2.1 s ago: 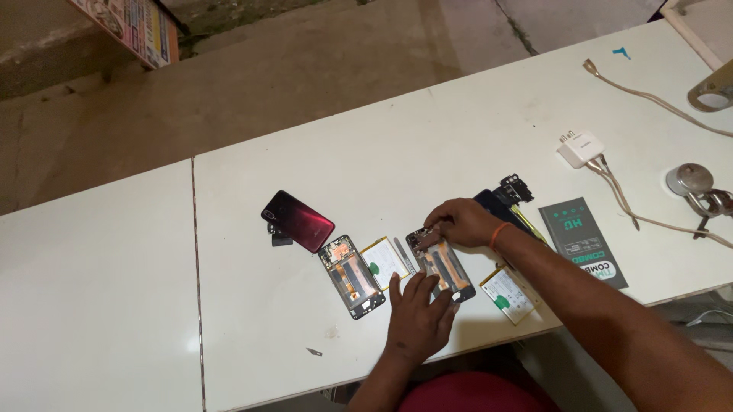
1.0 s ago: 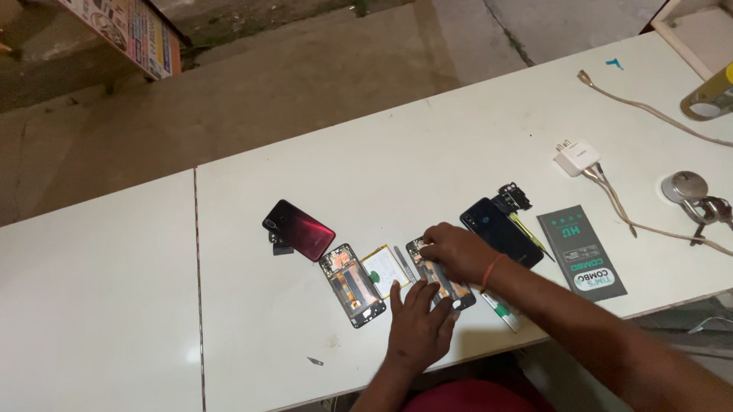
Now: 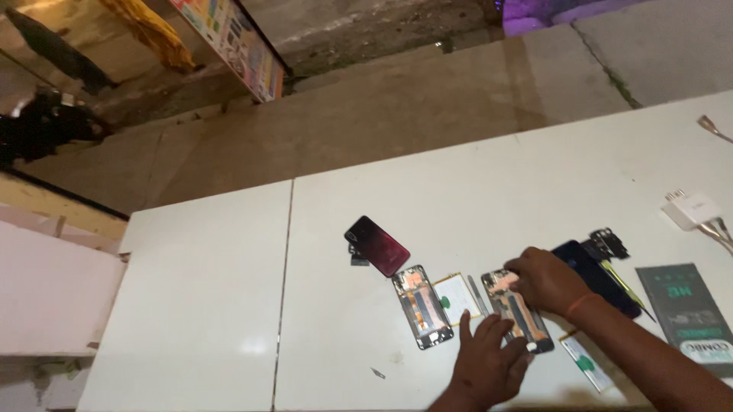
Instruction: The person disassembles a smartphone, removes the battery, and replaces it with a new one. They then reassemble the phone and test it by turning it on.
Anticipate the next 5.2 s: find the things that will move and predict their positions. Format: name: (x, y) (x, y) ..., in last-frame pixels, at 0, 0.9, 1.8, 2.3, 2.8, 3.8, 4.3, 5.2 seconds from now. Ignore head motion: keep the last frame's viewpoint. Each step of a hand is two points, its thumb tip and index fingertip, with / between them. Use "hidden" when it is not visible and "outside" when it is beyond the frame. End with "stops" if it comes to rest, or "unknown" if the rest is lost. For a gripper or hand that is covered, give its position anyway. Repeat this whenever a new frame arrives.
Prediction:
left hand: (528, 361)/(524, 344) (509, 314)/(493, 283) stops
right hand: (511, 285)/(506, 268) (526, 282)/(524, 264) (522, 269)/(518, 266) (530, 272)/(528, 268) (526, 302)/(515, 284) (522, 302)/(526, 301) (520, 289)/(520, 292) (529, 290)/(520, 286)

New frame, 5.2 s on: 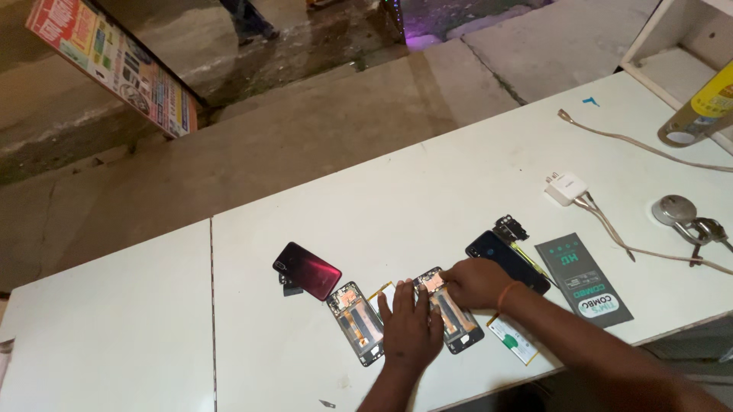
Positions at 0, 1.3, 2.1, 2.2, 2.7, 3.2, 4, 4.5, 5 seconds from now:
right hand: (450, 285)/(444, 283) (453, 289)/(438, 278) (451, 299)/(451, 299) (447, 308)/(453, 306) (441, 285)/(451, 297) (443, 289)/(437, 280) (444, 299)/(437, 282) (444, 304)/(435, 282) (440, 301)/(431, 280)

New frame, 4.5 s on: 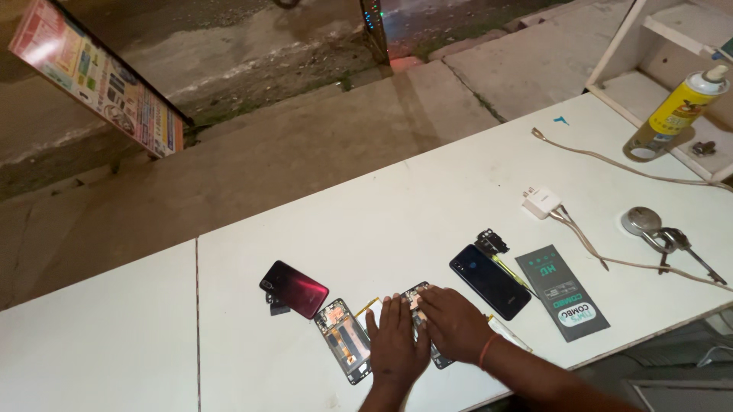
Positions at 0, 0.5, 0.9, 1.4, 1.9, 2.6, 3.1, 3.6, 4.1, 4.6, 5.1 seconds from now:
right hand: (428, 321)/(419, 300) (424, 318)/(415, 298) (421, 317)/(414, 300) (424, 319)/(415, 298) (440, 309)/(430, 292) (457, 314)/(444, 299) (439, 311)/(429, 301) (443, 303)/(433, 305) (439, 300)/(431, 303) (437, 296)/(422, 285) (426, 294)/(412, 275)

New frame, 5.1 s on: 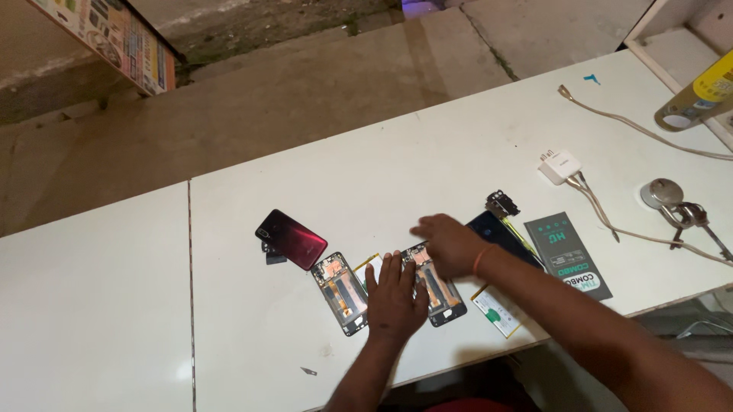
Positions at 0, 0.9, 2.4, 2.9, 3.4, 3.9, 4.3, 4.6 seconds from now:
left hand: (420, 283)/(410, 261) (425, 267)/(408, 251) (419, 252)/(415, 255) (416, 261)/(413, 243) stops
right hand: (433, 255)/(419, 234) (440, 259)/(448, 261) (449, 257)/(448, 255) (465, 225)/(461, 227) (532, 239)/(532, 236) (530, 236)/(528, 227) (507, 245)/(510, 230) (516, 234)/(519, 235)

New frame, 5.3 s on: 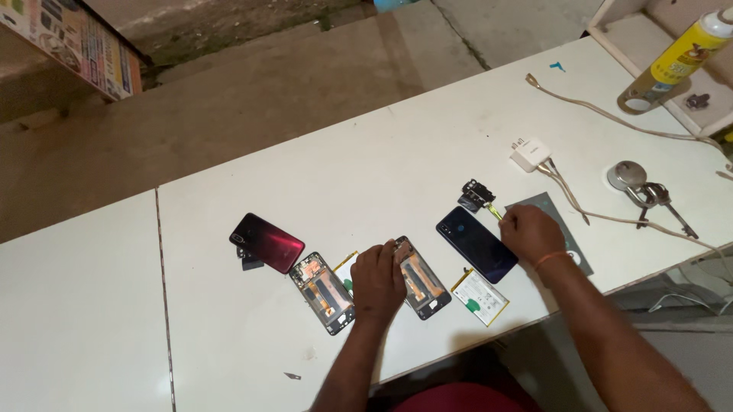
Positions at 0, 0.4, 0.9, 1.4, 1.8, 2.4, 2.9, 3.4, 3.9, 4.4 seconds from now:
dark blue phone back cover: (478, 245) (475, 245) (493, 227) (489, 235) stops
metal tweezers: hidden hidden (394, 293) (389, 288) (385, 285) (464, 241) (459, 246) (453, 262) (453, 259) (452, 251)
left hand: (396, 261)/(391, 241) (395, 256)/(387, 239) (361, 222)/(386, 237) (369, 226)/(385, 237) (371, 228)/(384, 239) (405, 257)/(389, 246) (394, 267)/(392, 253) stops
right hand: (502, 221)/(506, 223) (464, 261)/(481, 232) (484, 240)/(498, 219) (386, 299)/(387, 284) (389, 297)/(401, 294) (460, 245)/(474, 234) (448, 249)/(451, 242) (442, 264)/(443, 255) (444, 262)/(444, 254) (443, 255)/(448, 240)

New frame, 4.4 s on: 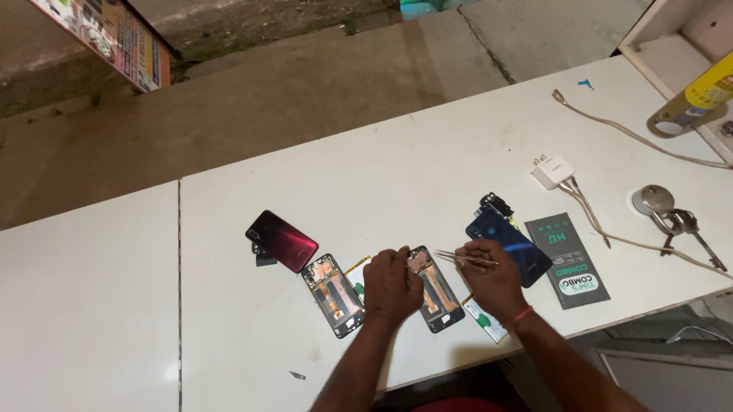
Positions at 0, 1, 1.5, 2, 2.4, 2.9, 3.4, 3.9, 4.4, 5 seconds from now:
metal tweezers: (467, 259) (446, 284) (452, 279) (457, 274) (458, 247) (450, 246) (448, 248) (446, 255) (448, 252) (450, 266)
left hand: (411, 273)/(406, 248) (413, 275)/(407, 254) (411, 272)/(406, 253) (410, 270)/(405, 253) (424, 273)/(411, 267) (427, 280)/(412, 278) stops
right hand: (458, 263)/(465, 247) (442, 294)/(439, 285) (441, 300)/(434, 289) (452, 277)/(451, 267) (450, 254)/(459, 236) (444, 248)/(446, 239) (443, 253)/(444, 244) (439, 260)/(437, 251) (442, 258)/(443, 250) (436, 268)/(435, 257)

